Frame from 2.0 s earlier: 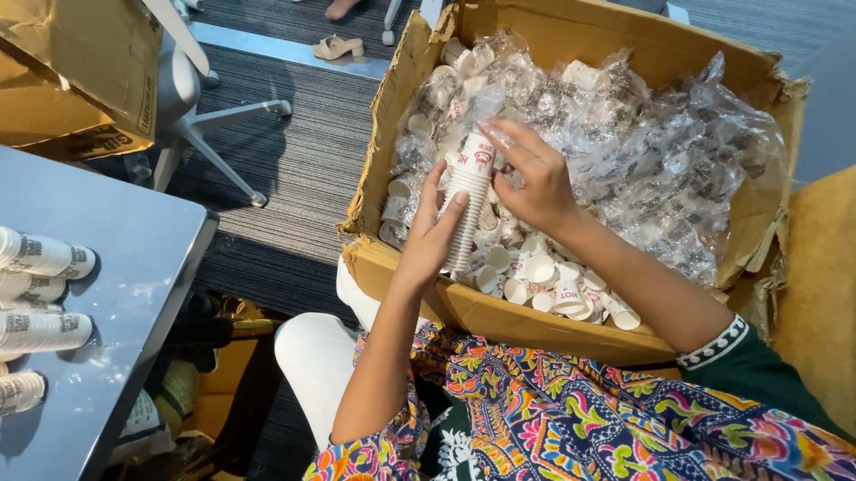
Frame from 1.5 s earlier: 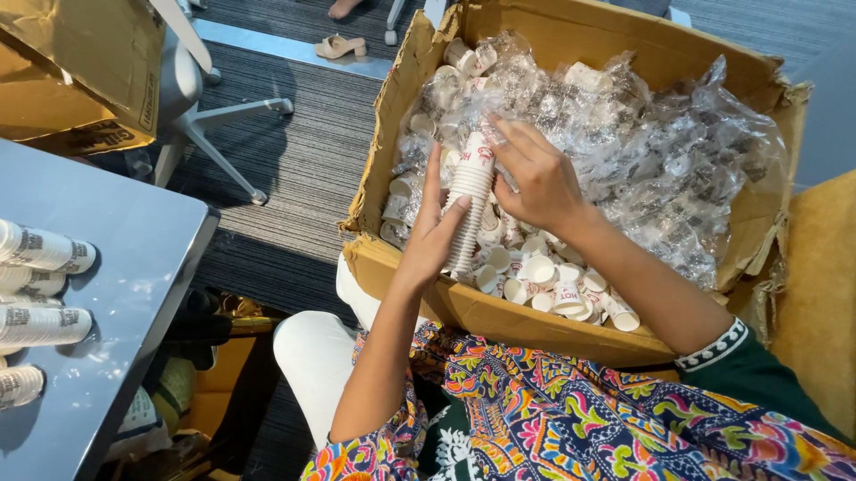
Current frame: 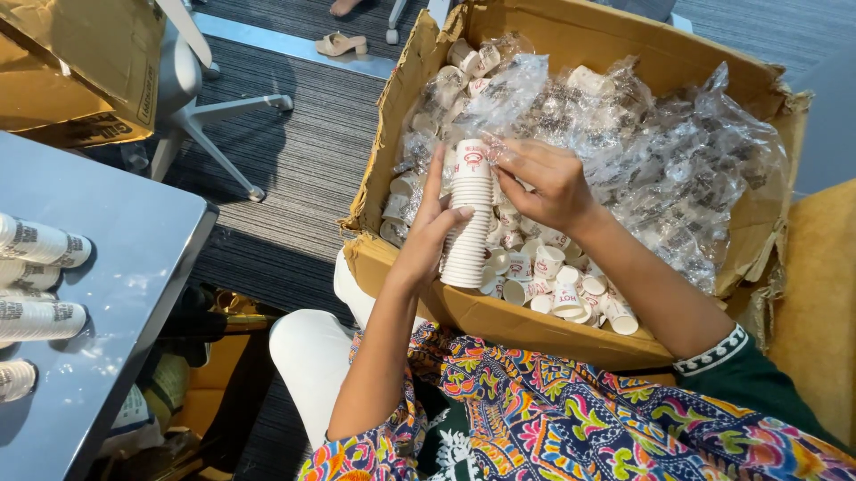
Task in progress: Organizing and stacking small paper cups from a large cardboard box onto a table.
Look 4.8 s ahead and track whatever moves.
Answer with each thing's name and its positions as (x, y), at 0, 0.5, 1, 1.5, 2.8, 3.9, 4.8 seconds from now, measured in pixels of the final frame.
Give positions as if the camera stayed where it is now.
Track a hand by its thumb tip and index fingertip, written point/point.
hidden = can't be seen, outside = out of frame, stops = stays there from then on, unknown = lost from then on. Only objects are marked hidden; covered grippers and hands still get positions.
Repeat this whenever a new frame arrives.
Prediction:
stack of white paper cups: (469, 214) (446, 195) (446, 184) (458, 174) (462, 172) (475, 184) (456, 181)
clear printed plastic sleeve: (500, 104) (467, 88) (426, 94) (428, 113) (457, 170) (469, 181) (456, 178)
left hand: (464, 214)/(440, 144) (436, 181)/(422, 157) (413, 171)/(420, 177) (432, 176)/(439, 181) (486, 221)/(485, 230) (477, 205)/(485, 172) (449, 205)/(455, 183)
right hand: (500, 171)/(493, 152) (463, 276)/(455, 160) (461, 254)/(456, 163) (477, 194)/(473, 160) (502, 180)/(513, 169) (505, 188)/(529, 185) (464, 247)/(471, 222)

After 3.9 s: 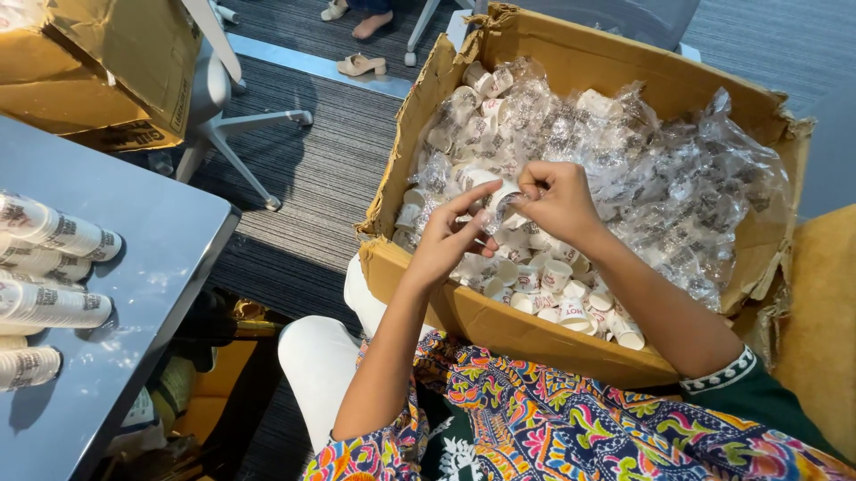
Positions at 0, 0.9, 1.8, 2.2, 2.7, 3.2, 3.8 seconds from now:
stack of white paper cups: (490, 194) (469, 191) (479, 180) (386, 164) (2, 391) outside outside
clear printed plastic sleeve: (484, 191) (470, 189) (477, 176) (383, 162) outside outside outside
left hand: (489, 217)/(498, 186) (462, 216)/(468, 195) (459, 194)/(453, 188) (410, 190)/(401, 174) (70, 358)/outside (81, 346)/(4, 392) (468, 212)/(472, 181)
right hand: (517, 202)/(540, 199) (475, 257)/(483, 233) (504, 205)/(502, 194) (479, 227)/(473, 199) (482, 225)/(475, 205) (486, 218)/(482, 198) (485, 283)/(459, 240)

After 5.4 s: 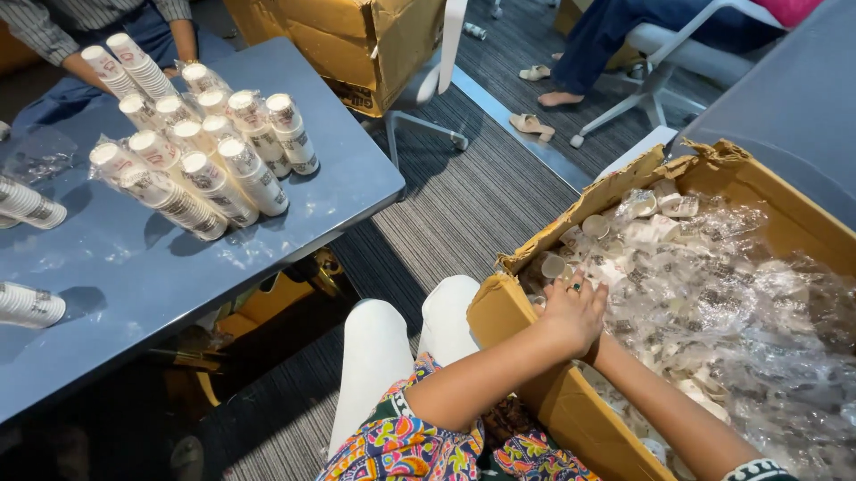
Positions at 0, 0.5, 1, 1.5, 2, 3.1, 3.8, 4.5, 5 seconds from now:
stack of white paper cups: hidden hidden hidden hidden hidden (633, 282) (634, 284) (583, 260) (587, 272)
left hand: (582, 331)/(601, 282) (592, 333)/(596, 288) (597, 315)/(607, 277) (584, 322)/(588, 295) (589, 321)/(594, 299) (632, 293)/(615, 263) (631, 309)/(618, 279) (595, 267)/(579, 247) (598, 278)/(583, 258)
right hand: (539, 316)/(547, 289) (595, 341)/(585, 306) (580, 319)/(604, 259) (570, 353)/(567, 324) (574, 392)/(559, 354) (639, 315)/(645, 282) (654, 288)/(648, 268) (592, 319)/(588, 298) (528, 297)/(524, 284)

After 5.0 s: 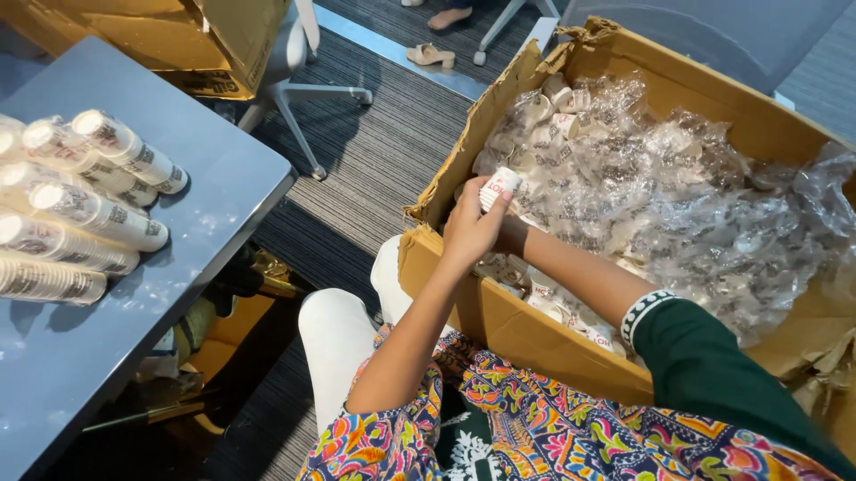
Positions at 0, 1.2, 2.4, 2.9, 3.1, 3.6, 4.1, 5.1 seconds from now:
stack of white paper cups: (496, 191) (504, 192) (519, 209) (506, 198) (506, 200) (521, 220) (516, 204) (520, 204)
small white paper cup: hidden hidden (544, 174) (516, 176) (516, 178) hidden hidden hidden
left hand: (506, 194)/(490, 178) (520, 198)/(507, 179) (528, 205)/(524, 210) (507, 191)/(508, 179) (508, 191)/(511, 182) (524, 214)/(530, 202) (522, 196)/(517, 183) (521, 195)/(518, 187)
right hand: (459, 233)/(452, 222) (538, 176)/(527, 169) (552, 184)/(562, 182) (542, 185)/(540, 171) (477, 260)/(470, 239) (545, 184)/(548, 177) (567, 167)/(552, 149) (557, 208)/(556, 148)

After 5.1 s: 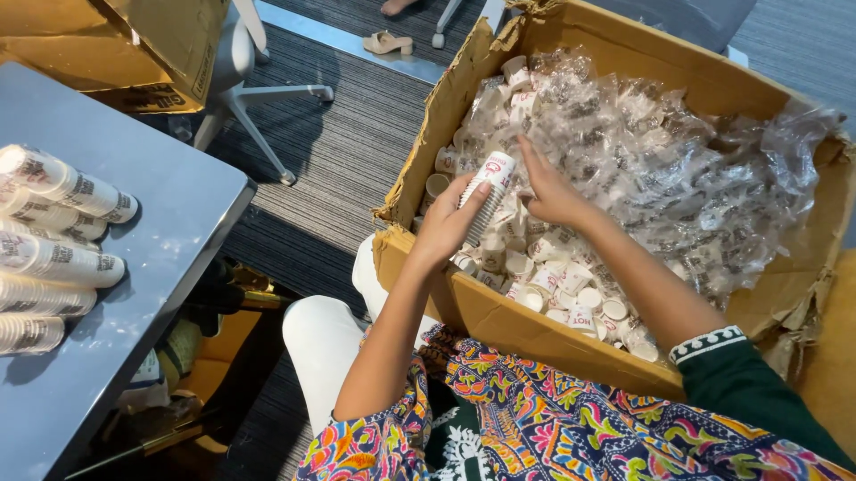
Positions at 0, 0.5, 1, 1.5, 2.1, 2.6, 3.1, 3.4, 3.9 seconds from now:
stack of white paper cups: (486, 194) (482, 196) (484, 196) (486, 204) (489, 200) (499, 207) (482, 189) stops
small white paper cup: hidden hidden (508, 248) (498, 175) (502, 168) hidden hidden hidden hidden
small white paper cup: hidden hidden hidden hidden hidden (524, 160) (492, 148) (497, 155) (496, 155)
left hand: (485, 185)/(483, 176) (481, 185)/(481, 178) (481, 185)/(480, 176) (484, 192)/(469, 179) (485, 190)/(484, 176) (496, 204)/(492, 181) (480, 183)/(472, 157) (481, 188)/(478, 163) (481, 186)/(477, 163)
right hand: (527, 192)/(519, 131) (507, 260)/(513, 252) (515, 258)/(495, 250) (524, 184)/(491, 139) (490, 248)/(496, 249) (534, 180)/(514, 143) (514, 198)/(502, 191) (505, 238)/(494, 218) (510, 234)/(519, 219)

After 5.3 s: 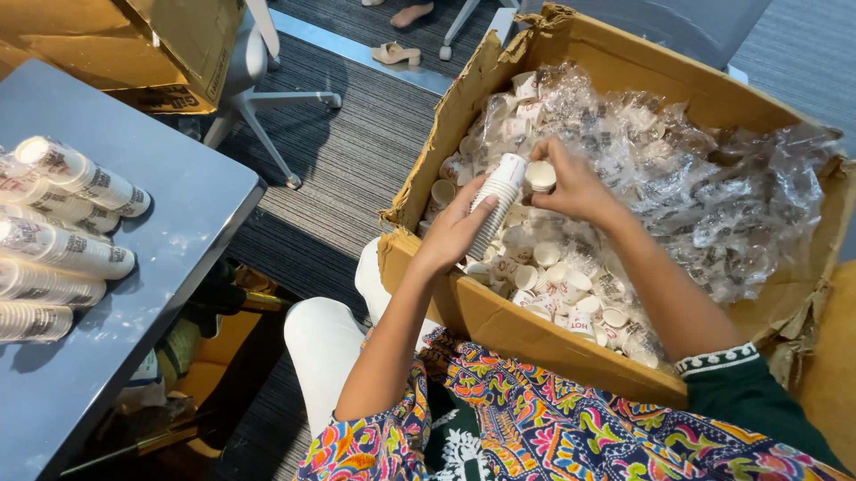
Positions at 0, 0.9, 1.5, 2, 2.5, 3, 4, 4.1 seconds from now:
stack of white paper cups: (494, 206) (498, 199) (496, 199) (484, 184) (465, 169) (471, 172) (477, 172) (480, 175)
clear printed plastic sleeve: hidden hidden (578, 181) (533, 114) (536, 153) (543, 161) (556, 147) (562, 144)
small white paper cup: (539, 176) (515, 159) (513, 159) (494, 133) (464, 115) (474, 119) (486, 121) (493, 126)
left hand: (492, 199)/(488, 177) (499, 199)/(492, 166) (497, 197)/(491, 166) (479, 182)/(493, 177) (455, 172)/(473, 172) (459, 177)/(479, 177) (462, 175)/(485, 176) (466, 175)/(482, 165)
right hand: (533, 197)/(534, 162) (567, 150)/(563, 113) (596, 196)/(557, 173) (594, 131)/(590, 124) (587, 145)/(579, 129) (589, 137)/(590, 112) (613, 118)/(610, 112) (620, 116)/(614, 112)

